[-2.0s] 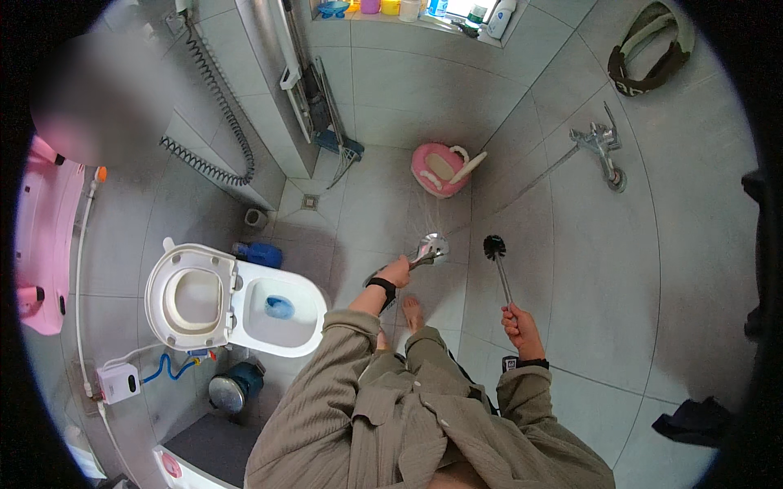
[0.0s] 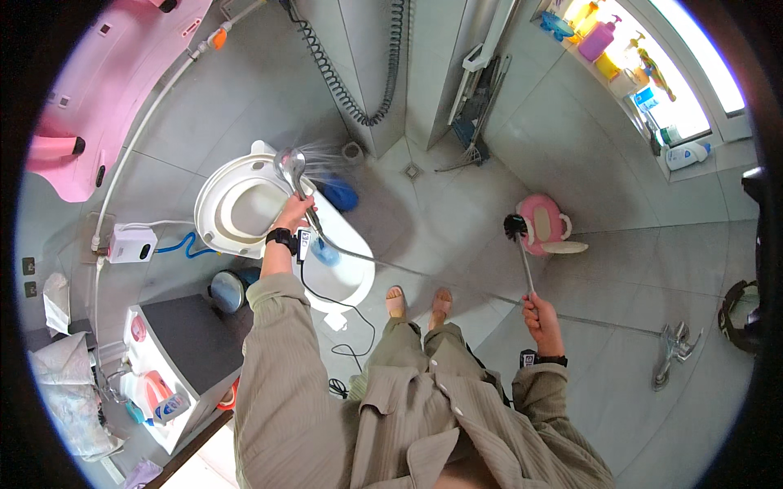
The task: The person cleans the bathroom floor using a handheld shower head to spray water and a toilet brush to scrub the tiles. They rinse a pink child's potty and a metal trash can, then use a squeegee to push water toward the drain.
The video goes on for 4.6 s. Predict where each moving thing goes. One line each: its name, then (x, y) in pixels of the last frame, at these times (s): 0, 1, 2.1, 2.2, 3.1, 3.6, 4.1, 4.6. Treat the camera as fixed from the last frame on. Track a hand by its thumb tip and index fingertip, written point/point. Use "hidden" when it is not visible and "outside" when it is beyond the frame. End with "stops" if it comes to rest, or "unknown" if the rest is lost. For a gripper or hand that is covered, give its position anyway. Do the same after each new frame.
chrome handheld shower head: (295, 178) (345, 240) (383, 294) (384, 296) (372, 295) (370, 254) (372, 293) (359, 342)
toilet brush with black bristles: (524, 259) (520, 279) (502, 298) (499, 297) (503, 297) (516, 284) (511, 283) (459, 290)
left hand: (313, 197)/(311, 198) (365, 259)/(360, 260) (381, 320)/(373, 311) (382, 322)/(375, 314) (390, 314)/(383, 314) (392, 275)/(388, 273) (398, 308)/(396, 306) (383, 351)/(383, 348)
right hand: (536, 292)/(527, 298) (528, 314)/(519, 320) (508, 331)/(504, 339) (504, 329)/(501, 338) (509, 329)/(504, 336) (523, 320)/(515, 326) (531, 309)/(522, 315) (483, 315)/(479, 320)

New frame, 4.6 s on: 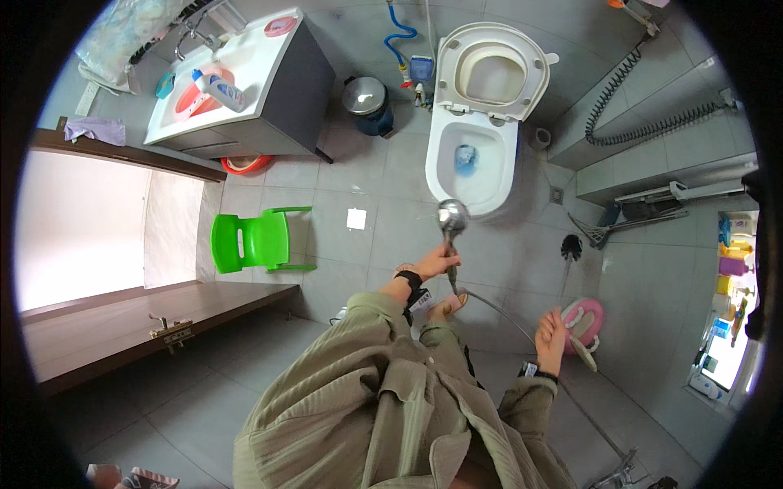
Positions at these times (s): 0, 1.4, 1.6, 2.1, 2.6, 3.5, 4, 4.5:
chrome handheld shower head: (450, 230) (384, 197) (390, 202) (419, 183) (504, 198) (604, 244) (694, 406) (690, 426)
toilet brush with black bristles: (566, 276) (557, 278) (562, 287) (607, 333) (660, 375) (667, 391) (550, 422) (503, 438)
left hand: (460, 257)/(458, 256) (407, 224)/(408, 224) (406, 229)/(405, 230) (426, 213)/(424, 210) (486, 224)/(485, 220) (574, 253)/(571, 252) (665, 373)/(658, 375) (660, 442)/(669, 425)
right hand: (560, 310)/(553, 311) (554, 301)/(552, 288) (552, 315)/(546, 303) (560, 379)/(571, 376) (616, 424)/(632, 420) (621, 430)/(637, 427) (498, 433)/(505, 437) (453, 441)/(455, 446)

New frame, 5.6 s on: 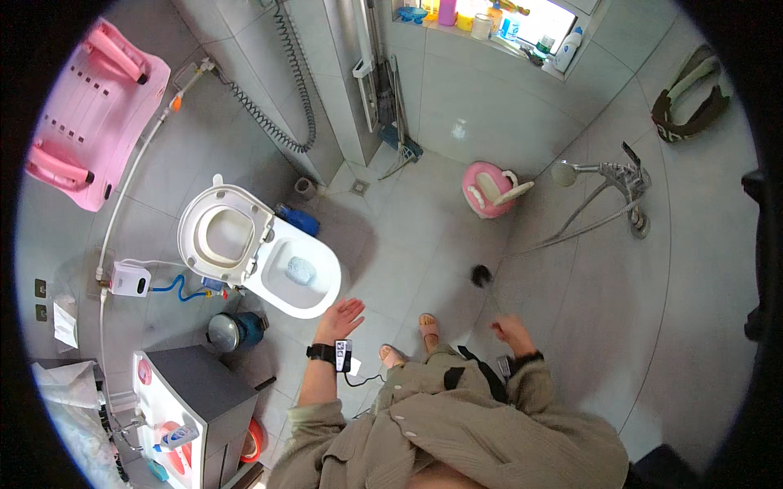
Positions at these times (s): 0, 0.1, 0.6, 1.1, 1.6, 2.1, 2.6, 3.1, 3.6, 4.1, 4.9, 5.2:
toilet brush with black bristles: (492, 297) (454, 282) (330, 230) (318, 193) (332, 168) (331, 196) (332, 213) (329, 211) (349, 212) (357, 190) (346, 182) (346, 171)
long-handled floor squeegee: (400, 116) (400, 116) (400, 116) (400, 116) (404, 121) (417, 136) (386, 170) (370, 236) hidden hidden (374, 216) (369, 213)
left hand: (342, 297)/(355, 301) (354, 298)/(369, 302) (337, 241)/(349, 253) (321, 210)/(329, 214) (337, 184)/(345, 188) (340, 209)/(348, 212) (348, 238)/(356, 239) (329, 233)/(312, 251) (382, 228)/(370, 232) (446, 232)/(433, 225) (492, 255)/(485, 237) (498, 271)/(503, 250)
right hand: (494, 321)/(494, 327) (465, 308)/(468, 308) (326, 258)/(351, 231) (409, 80)/(408, 68) (399, 68)/(395, 63) (428, 105)/(431, 104) (392, 166)/(392, 164) (338, 230)/(342, 235) (351, 235)/(353, 239) (342, 198)/(344, 200) (366, 176)/(350, 181) (351, 169)/(351, 174)

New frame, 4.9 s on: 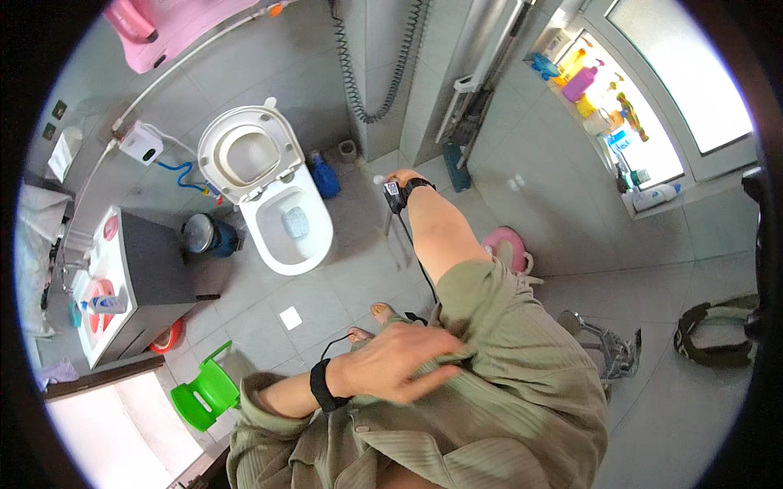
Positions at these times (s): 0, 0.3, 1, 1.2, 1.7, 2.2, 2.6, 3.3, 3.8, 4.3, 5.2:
toilet brush with black bristles: (382, 180) (390, 169) (400, 195) (400, 200) (406, 172) (418, 184) (398, 213) (381, 243) (323, 301) (255, 340) (163, 390)
long-handled floor squeegee: (389, 222) (386, 217) (392, 220) (393, 221) (397, 224) hidden hidden hidden (316, 306) (260, 342) (199, 352)
left hand: (451, 370)/(457, 349) (447, 382)/(465, 368) (484, 321)/(443, 296) (453, 260)/(452, 247) (441, 341)/(438, 290) (476, 364)/(448, 373) (506, 286)/(500, 277) (503, 316)/(523, 305) (258, 338)/(272, 340) (259, 356)/(274, 365) (177, 407)/(184, 406)
right hand: (403, 186)/(386, 181) (396, 170)/(392, 175) (394, 192)/(391, 197) (395, 195)/(392, 200) (413, 176)/(405, 181) (410, 180)/(406, 184) (391, 224)/(393, 225) (375, 248)/(378, 252) (321, 310)/(323, 314) (261, 347)/(267, 352) (209, 356)/(212, 354)

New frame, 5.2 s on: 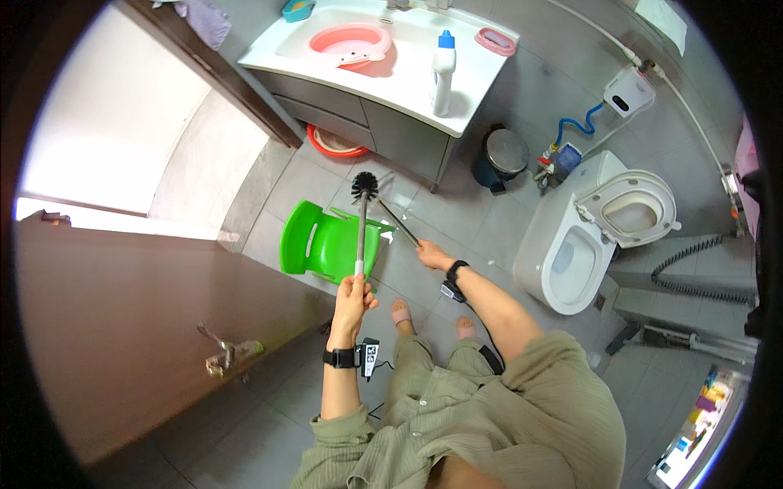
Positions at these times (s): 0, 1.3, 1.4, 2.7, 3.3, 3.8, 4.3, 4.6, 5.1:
toilet brush with black bristles: (362, 232) (359, 214) (362, 214) (420, 239) (377, 241) (392, 254) (376, 259) (349, 269) (333, 259)
long-handled floor squeegee: (401, 226) (495, 343) (493, 333) (520, 366) (495, 324) (499, 337) (508, 350) (453, 303) (425, 292)
left hand: (361, 274)/(367, 280) (337, 255)/(342, 263) (338, 256)/(343, 264) (392, 279)/(397, 285) (354, 283)/(360, 289) (366, 306)/(372, 310) (354, 314)/(360, 317) (329, 322)/(337, 325) (313, 315)/(321, 317)
right hand: (418, 249)/(418, 250) (496, 385)/(502, 371) (495, 378)/(500, 365) (522, 407)/(524, 394) (500, 367)/(502, 353) (501, 379)/(504, 366) (521, 391)/(521, 374) (479, 340)/(474, 324) (443, 328)/(444, 314)

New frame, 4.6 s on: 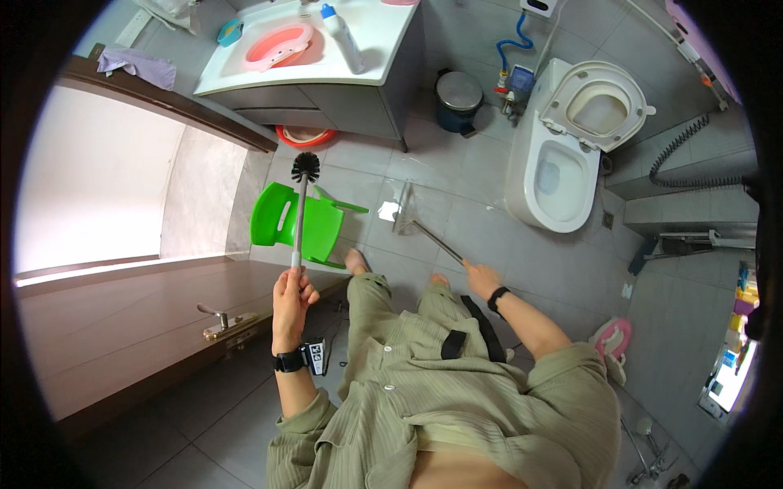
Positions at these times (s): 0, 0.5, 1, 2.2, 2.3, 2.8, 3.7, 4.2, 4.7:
toilet brush with black bristles: (301, 216) (290, 214) (329, 203) (519, 154) (537, 147) (630, 193) (622, 247) (643, 251) (627, 296)
long-handled floor squeegee: (438, 242) (412, 242) (542, 314) (554, 306) (556, 305) (509, 331) (395, 248) (514, 281) (366, 288)
left hand: (295, 267)/(304, 270) (282, 266)/(291, 268) (313, 248)/(320, 254) (482, 168)/(481, 178) (499, 157)/(498, 167) (610, 160)/(603, 165) (633, 199)/(622, 198) (656, 206)/(645, 204) (649, 255)/(637, 251)
right hand: (474, 274)/(465, 259) (439, 272)/(438, 259) (548, 348)/(549, 339) (556, 343)/(559, 332) (553, 343)/(556, 337) (474, 323)/(464, 323) (421, 224)/(418, 221) (518, 240)/(523, 243) (380, 273)/(378, 272)

